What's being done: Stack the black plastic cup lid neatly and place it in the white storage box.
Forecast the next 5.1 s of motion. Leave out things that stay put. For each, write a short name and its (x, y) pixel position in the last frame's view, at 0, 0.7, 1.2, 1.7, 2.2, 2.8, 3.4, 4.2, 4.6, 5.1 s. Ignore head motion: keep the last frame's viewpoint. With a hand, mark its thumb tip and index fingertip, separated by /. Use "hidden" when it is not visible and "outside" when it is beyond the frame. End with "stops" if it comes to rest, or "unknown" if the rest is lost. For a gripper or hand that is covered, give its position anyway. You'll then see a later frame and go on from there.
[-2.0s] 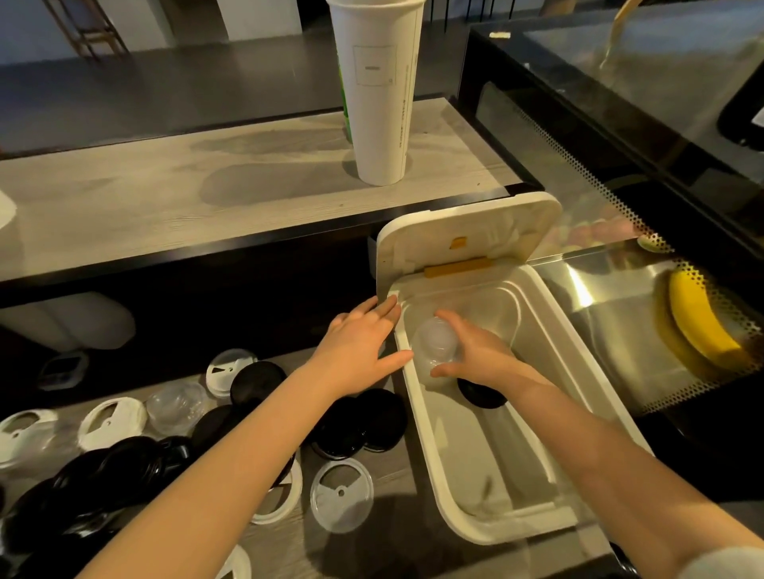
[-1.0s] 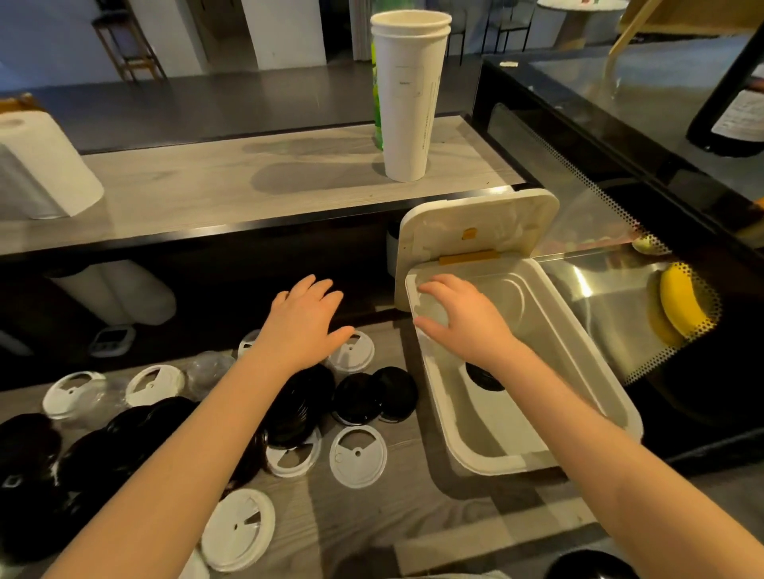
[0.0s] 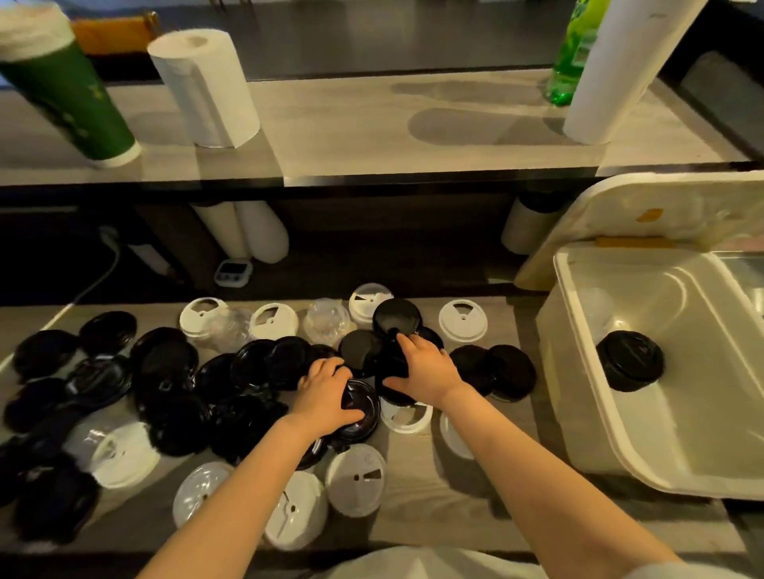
stack of black flip-tab lids: (352, 409) (310, 366) (241, 430) (237, 418) (251, 390) (301, 374) (304, 374) (359, 361) (371, 357) (449, 319)
black cup lid: (399, 380) (352, 362) (278, 419) (306, 415) (342, 401) hidden hidden hidden hidden hidden
black flip-tab cup lid: hidden hidden (377, 383) (377, 383) (382, 372) (317, 370) hidden hidden hidden hidden
stack of black cup lids: (509, 371) (509, 371) (509, 371) (509, 371) (509, 371) (509, 371) (509, 371) (503, 345) (496, 340) (528, 298)
left hand: (363, 409)/(351, 374) (318, 355)/(324, 347) (253, 418)/(266, 398) (246, 419)/(247, 400) (253, 390)/(258, 375) (306, 372)/(319, 353) (300, 376)/(306, 351) (356, 364)/(352, 342) (366, 360)/(359, 337) (432, 318)/(432, 303)
right hand: (382, 379)/(398, 330) (332, 386)/(359, 323) (240, 470)/(260, 380) (278, 434)/(294, 371) (371, 380)/(399, 342) (302, 404)/(327, 339) (320, 412)/(332, 374) (492, 347)/(518, 314) (480, 353)/(498, 321) (499, 311)/(541, 267)

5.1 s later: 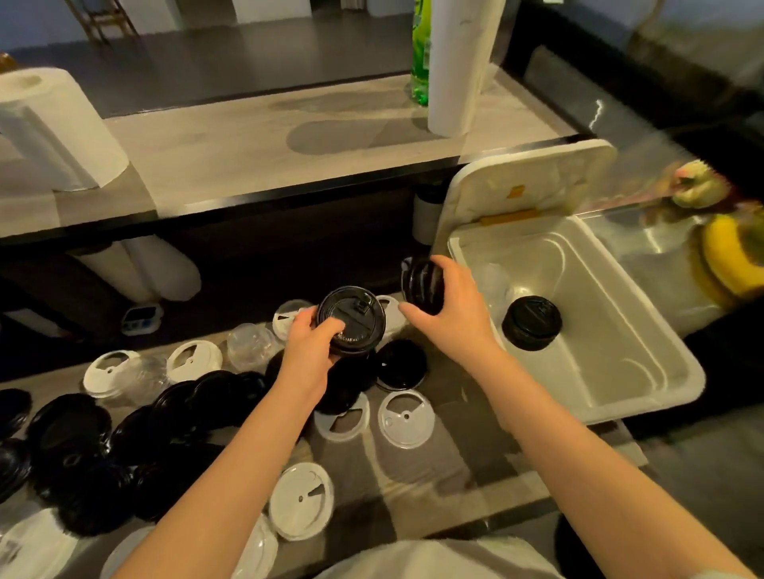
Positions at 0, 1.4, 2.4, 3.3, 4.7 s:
stack of black flip-tab lids: (351, 319) (478, 274) (544, 270) (538, 311) (538, 310)
stack of black cup lids: (423, 284) (501, 354) (521, 344) (521, 344) hidden
left hand: (342, 321)/(339, 306) (469, 274)/(459, 254) (536, 268)/(525, 243) (509, 301)/(495, 296) (412, 304)/(404, 276)
right hand: (400, 301)/(432, 253) (512, 376)/(486, 348) (558, 269)/(558, 249) (543, 294)/(520, 282) (463, 320)/(456, 291)

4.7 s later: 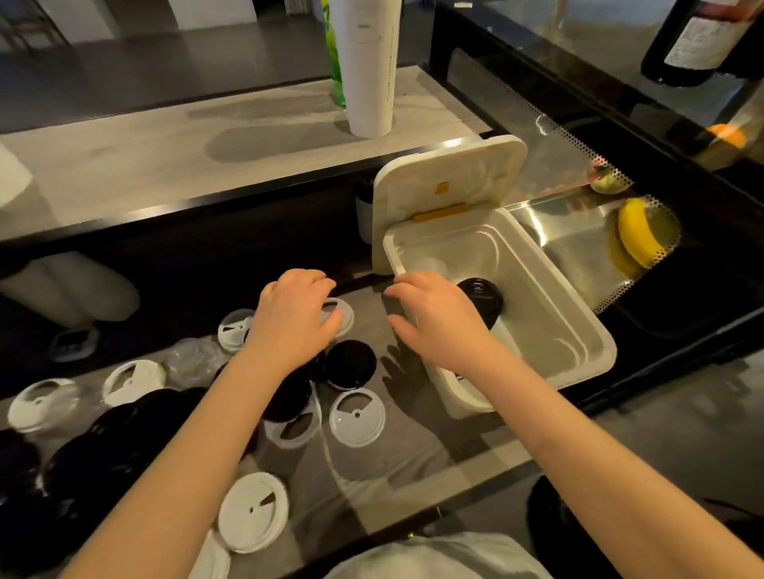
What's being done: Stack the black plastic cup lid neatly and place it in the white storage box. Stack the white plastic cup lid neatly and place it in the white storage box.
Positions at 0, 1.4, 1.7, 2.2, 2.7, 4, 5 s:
stack of white cup lids: (253, 511) (246, 473) (242, 445) (227, 455) (185, 470) (4, 575) outside
white cup lid: (357, 418) (339, 411) (296, 407) (269, 431) hidden hidden hidden
white cup lid: (207, 559) (207, 559) (207, 559) (207, 559) (207, 559) (204, 551) (107, 516)
left hand: (342, 302)/(335, 276) (287, 490)/(254, 430) (291, 437)/(249, 401) (238, 412)/(262, 409) (209, 445)/(211, 414) (58, 546)/(42, 521) (72, 536)/(68, 516)
right hand: (390, 314)/(385, 286) (314, 432)/(345, 380) (268, 434)/(296, 369) (237, 478)/(258, 390) (234, 430)/(235, 401) outside/(201, 512) outside/(72, 484)

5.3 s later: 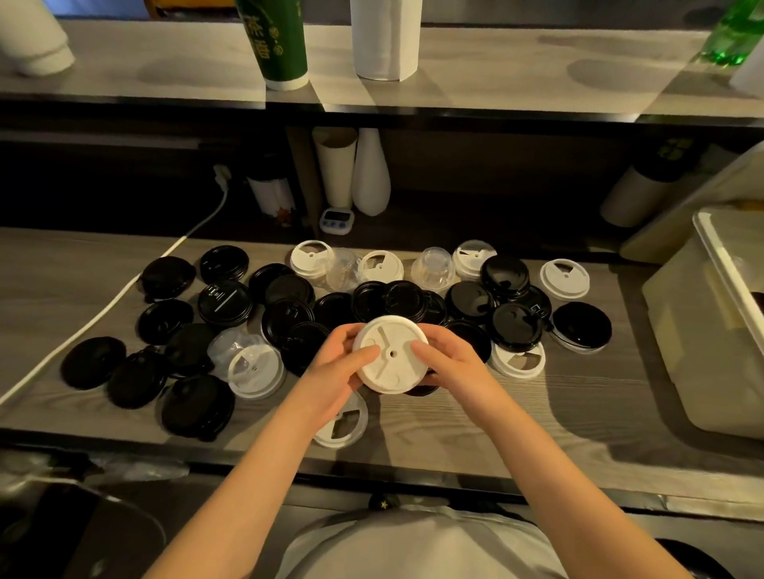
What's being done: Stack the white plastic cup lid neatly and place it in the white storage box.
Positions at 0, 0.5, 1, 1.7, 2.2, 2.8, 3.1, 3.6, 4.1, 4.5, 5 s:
stack of white cup lids: (390, 353) (398, 354) (397, 359) (399, 335) (528, 312) outside outside outside outside outside outside
white cup lid: (339, 419) (340, 411) (336, 411) (385, 335) hidden hidden hidden hidden hidden hidden hidden
left hand: (376, 347)/(376, 328) (359, 429)/(324, 375) (354, 435)/(322, 379) (407, 368)/(378, 296) (508, 313)/(483, 266) (715, 252)/(693, 236) outside outside outside outside/(763, 300) outside/(758, 284)
right hand: (410, 342)/(402, 329) (413, 352)/(424, 341) (413, 357)/(422, 332) (420, 318)/(415, 304) (540, 303)/(540, 289) outside outside outside outside/(763, 358) outside/(754, 344) outside

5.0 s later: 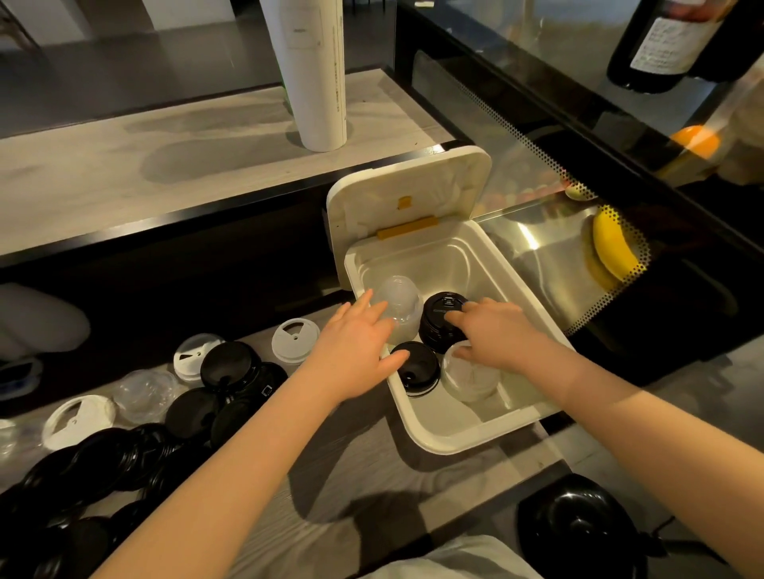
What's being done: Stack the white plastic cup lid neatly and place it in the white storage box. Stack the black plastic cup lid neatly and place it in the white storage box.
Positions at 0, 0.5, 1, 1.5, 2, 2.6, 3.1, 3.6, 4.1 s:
stack of black cup lids: (316, 388) (316, 388) (304, 384) (309, 377) (288, 325) (429, 324) (411, 367) (413, 367) (423, 369)
black cup lid with stopper: (238, 428) (238, 428) (239, 426) (246, 419) (235, 378) (337, 309) (336, 306) (343, 310) (413, 313)
left hand: (408, 346)/(395, 313) (260, 350)/(243, 312) (235, 435)/(212, 406) (263, 436)/(222, 400) (256, 396)/(204, 357) (361, 327)/(307, 269) (360, 323)/(307, 267) (365, 329)/(320, 269) (423, 345)/(404, 246)
right hand: (446, 344)/(442, 312) (318, 323)/(311, 288) (286, 409)/(305, 362) (295, 404)/(317, 360) (262, 349)/(301, 283) (420, 358)/(425, 289) (424, 388)/(401, 354) (411, 383)/(402, 351) (420, 283)/(419, 261)

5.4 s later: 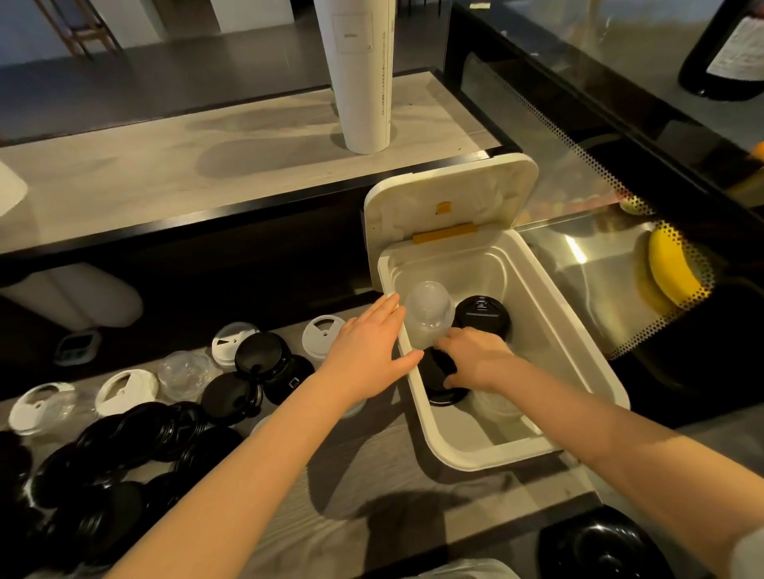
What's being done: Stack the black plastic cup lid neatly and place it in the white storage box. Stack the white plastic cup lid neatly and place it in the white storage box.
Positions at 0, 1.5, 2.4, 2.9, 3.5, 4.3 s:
white cup lid: hidden (284, 438) (287, 414) (240, 412) (213, 417) (252, 371)
white cup lid: hidden (340, 389) (340, 380) (240, 405) hidden hidden
left hand: (422, 347)/(405, 293) (271, 453)/(255, 407) (287, 442)/(253, 394) (230, 450)/(194, 391) (161, 440)/(157, 394) (224, 371)/(216, 359)
right hand: (442, 382)/(437, 349) (328, 397)/(344, 372) (328, 377)/(343, 353) (221, 411)/(227, 385) (186, 430)/(179, 394) (321, 339)/(345, 314)

